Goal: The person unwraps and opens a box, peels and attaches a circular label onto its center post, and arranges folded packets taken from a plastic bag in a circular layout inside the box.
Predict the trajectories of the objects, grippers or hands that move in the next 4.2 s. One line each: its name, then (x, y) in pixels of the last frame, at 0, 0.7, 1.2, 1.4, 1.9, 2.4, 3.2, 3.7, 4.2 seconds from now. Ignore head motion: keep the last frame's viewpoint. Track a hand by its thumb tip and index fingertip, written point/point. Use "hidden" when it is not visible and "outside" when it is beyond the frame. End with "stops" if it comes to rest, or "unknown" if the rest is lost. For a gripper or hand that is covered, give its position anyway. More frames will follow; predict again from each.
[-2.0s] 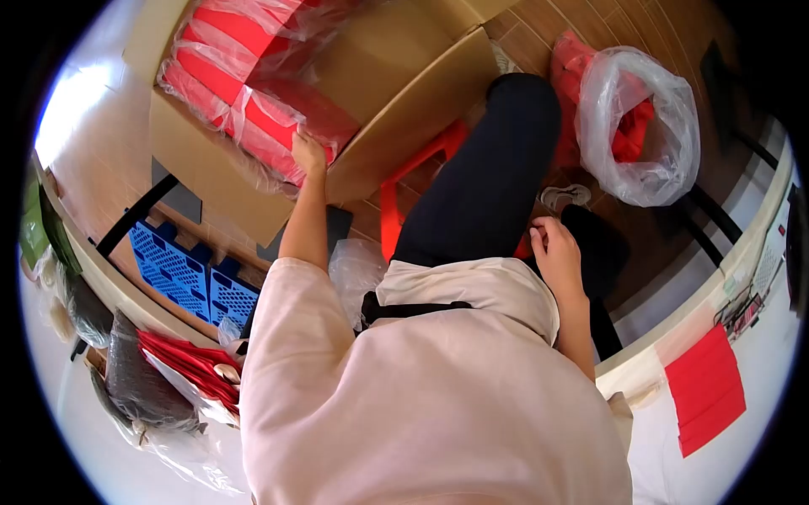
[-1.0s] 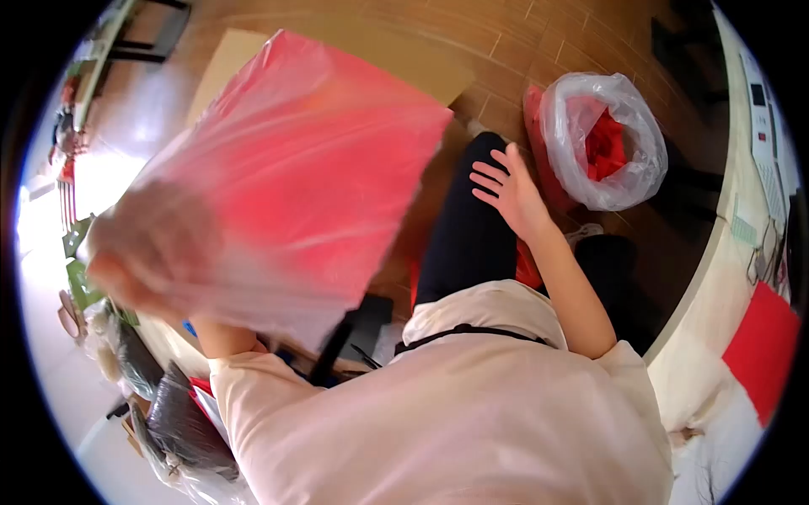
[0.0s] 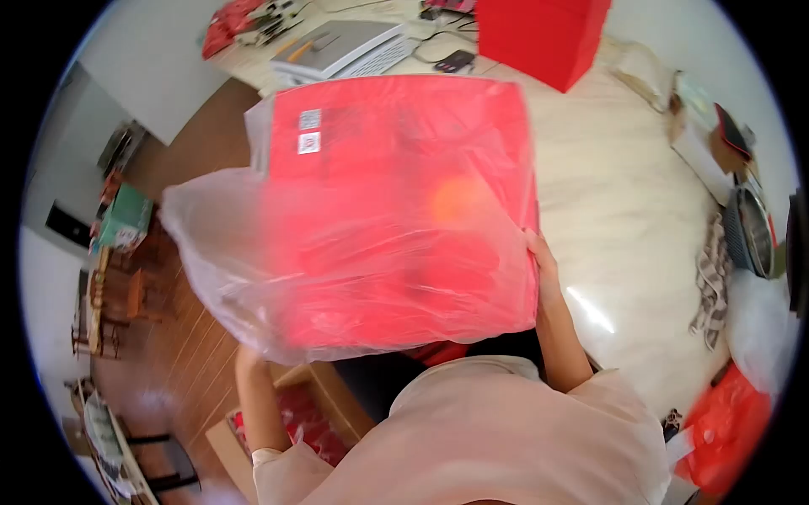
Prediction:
red gift box: (404, 215) (556, 199) (523, 212) (489, 176) (451, 135) (549, 216) (554, 225) (545, 213) (554, 210)
clear plastic wrapper: (360, 225) (512, 201) (604, 221) (725, 230) (709, 191) stops
left hand: (227, 273)/(247, 266) (381, 180)/(402, 176) (404, 199)/(427, 191) (376, 190)/(398, 183) (387, 191)/(366, 171) (542, 283)/(561, 265) (453, 258)/(465, 259) (418, 252)/(446, 245) (382, 193)/(379, 179)
right hand: (525, 232)/(511, 208) (672, 248)/(650, 222) (729, 231)/(720, 221) (760, 294)/(758, 286) (698, 254)/(702, 242) (658, 225)/(633, 220) (640, 237)/(624, 236) (650, 239)/(634, 233) (663, 223)/(670, 209)

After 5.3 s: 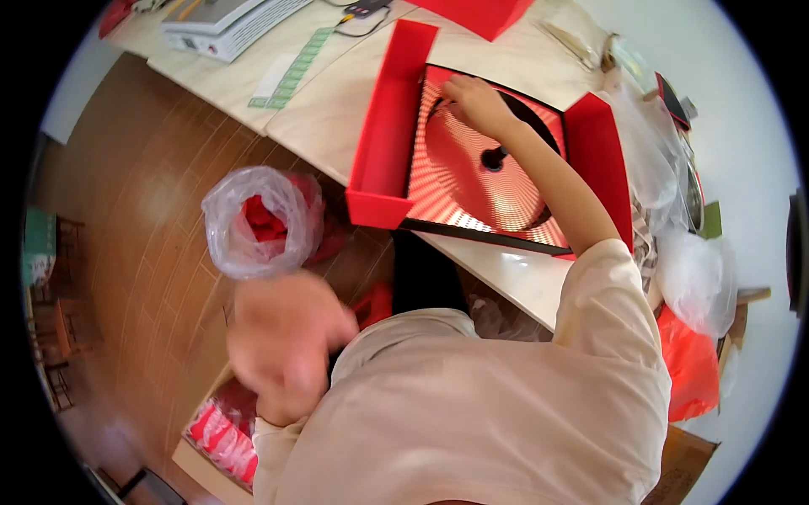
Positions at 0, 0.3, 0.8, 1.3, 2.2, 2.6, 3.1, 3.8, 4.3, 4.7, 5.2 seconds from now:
round red label with white back: (442, 104) (442, 105) (348, 294) (322, 300) (318, 294) (316, 297) (327, 300) (400, 279) (420, 287) (482, 304) (510, 275)
left hand: (319, 346)/(324, 306) outside (313, 305)/(330, 299) (315, 308)/(319, 306) (313, 301)/(314, 309) (317, 305)/(316, 312) (321, 305)/(319, 312) (400, 280)/(393, 286) (428, 286)/(417, 292) (468, 301)/(487, 292) (488, 267)/(506, 260)
right hand: (453, 104)/(450, 96) (457, 112)/(458, 107) (361, 298)/(354, 299) (343, 291)/(330, 285) (332, 301)/(324, 294) (332, 303)/(327, 299) (337, 303)/(335, 296) (486, 358)/(484, 361) (495, 396)/(498, 398) (498, 322)/(495, 320) (526, 259)/(518, 265)

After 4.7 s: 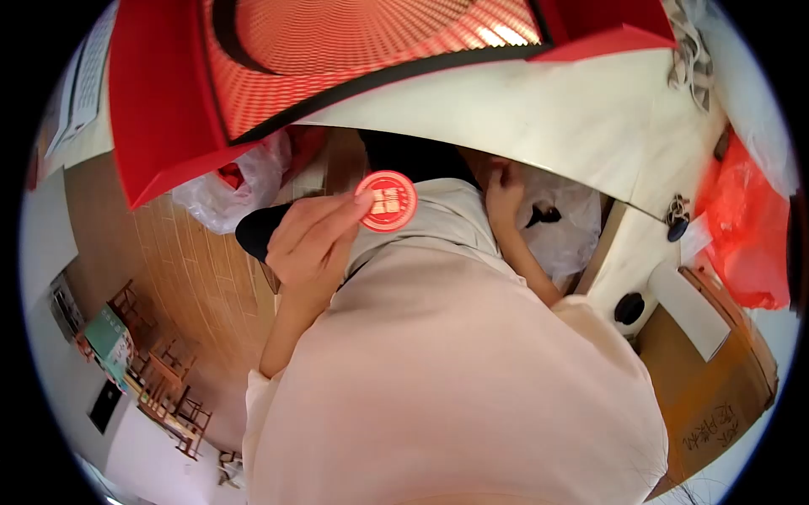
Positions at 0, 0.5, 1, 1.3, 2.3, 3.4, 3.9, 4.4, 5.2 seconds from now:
round red label with white back: (386, 201) (249, 222) outside outside outside outside outside outside (86, 284)
left hand: (353, 209)/(362, 194) (315, 169)/(320, 153) (299, 11)/(303, 35) outside outside outside outside outside (244, 266)/(238, 258)
right hand: (500, 166)/(496, 164) (359, 129)/(368, 137) outside outside outside outside outside outside (206, 327)/(195, 338)

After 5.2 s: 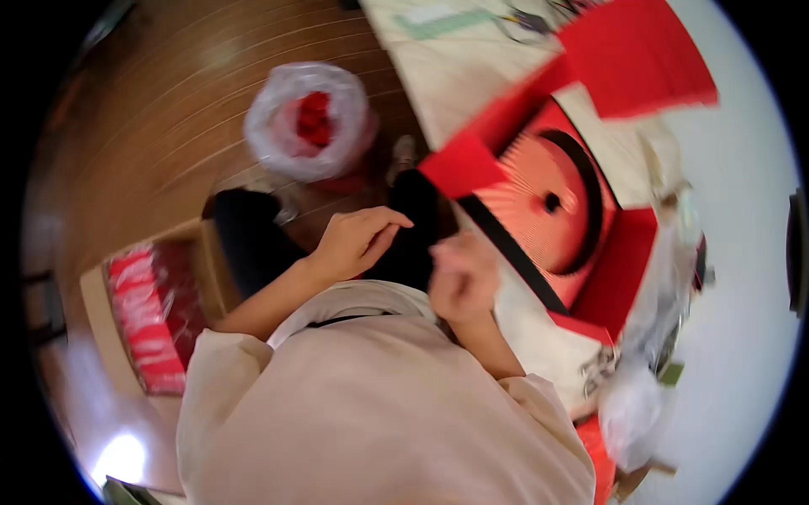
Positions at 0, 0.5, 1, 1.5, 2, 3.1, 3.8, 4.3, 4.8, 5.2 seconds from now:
bunch of red folded packets: hidden hidden hidden (307, 120) (299, 126) (277, 122) (281, 122) (258, 113) (274, 101) (299, 152)
left hand: (393, 230)/(404, 225) (255, 164)/(258, 160) (263, 97)/(269, 96) (269, 105)/(275, 110) (262, 100)/(281, 104) (283, 107)/(279, 125) (280, 108)/(273, 126) (257, 100)/(256, 109) (268, 85)/(278, 91) (291, 130)/(317, 133)
right hand: (441, 247)/(442, 242) (310, 139)/(311, 133) (312, 146)/(326, 126) (314, 116)/(310, 121) (307, 114)/(307, 124) (298, 115)/(304, 105) (289, 116)/(296, 114) (301, 139)/(310, 128) (310, 125)/(317, 121) (320, 147)/(288, 133)

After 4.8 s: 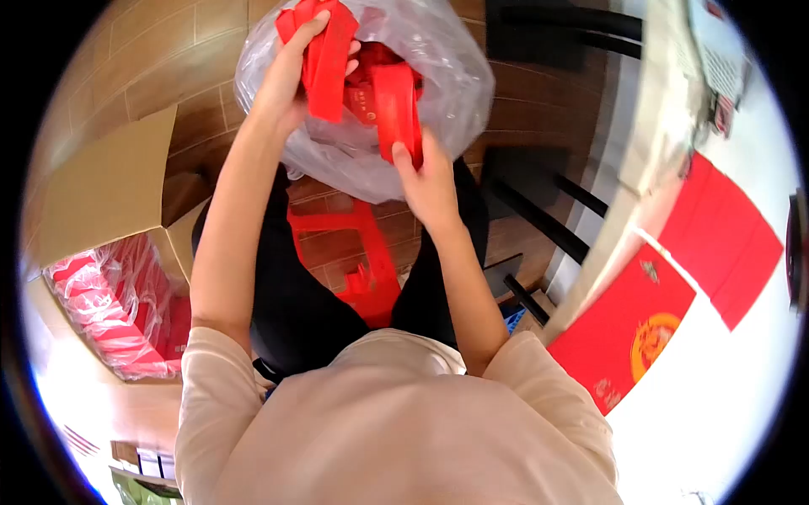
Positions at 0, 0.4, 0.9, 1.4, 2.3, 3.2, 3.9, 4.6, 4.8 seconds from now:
bunch of red folded packets: (326, 57) (439, 350) (553, 464) (638, 360) (611, 326) (620, 328) hidden hidden hidden
left hand: (324, 20)/(339, 28) (433, 312)/(461, 295) (535, 463)/(565, 446) (648, 368)/(666, 346) (635, 332)/(635, 319) (588, 352)/(619, 337) (432, 325)/(444, 311) (310, 14)/(322, 4) (288, 17)/(302, 7)
right hand: (399, 152)/(405, 133) (472, 350)/(454, 374) (547, 476)/(586, 450) (645, 371)/(657, 357) (629, 324)/(639, 313) (624, 322)/(631, 317) (471, 358)/(475, 354) (401, 68)/(417, 50) (403, 73)/(411, 54)

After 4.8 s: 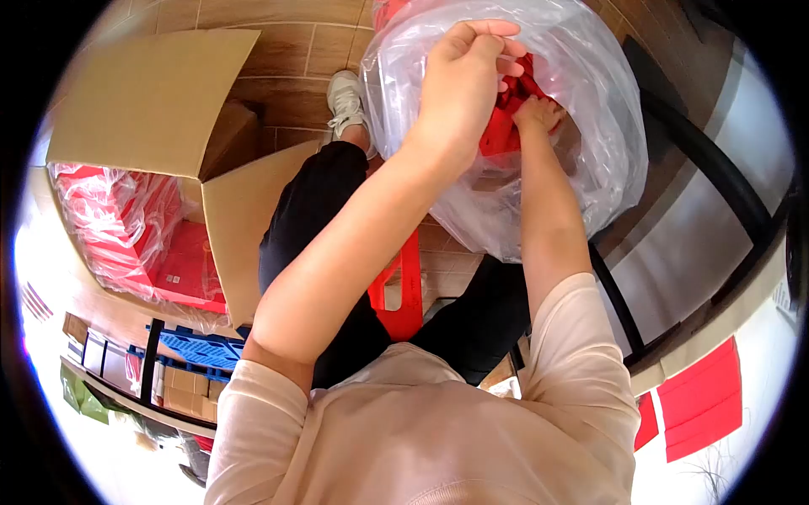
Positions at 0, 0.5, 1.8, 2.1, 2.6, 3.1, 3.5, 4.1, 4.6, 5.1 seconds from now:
bunch of red folded packets: hidden (522, 124) (580, 252) (558, 226) (497, 310) (424, 387) (383, 208) (424, 167) (479, 409) outside
left hand: (497, 36)/(516, 32) (491, 39)/(487, 19) (559, 184)/(535, 143) (599, 235)/(596, 158) (519, 298)/(526, 247) (410, 376)/(447, 354) (408, 208)/(375, 162) (442, 146)/(432, 129) (478, 414)/(497, 364) outside
right hand: (519, 111)/(536, 95) (535, 129)/(546, 127) (608, 313)/(614, 296) (560, 254)/(539, 250) (521, 379)/(515, 369) (436, 403)/(438, 417) (522, 176)/(520, 167) (501, 119)/(509, 123) (461, 424)/(465, 435) outside

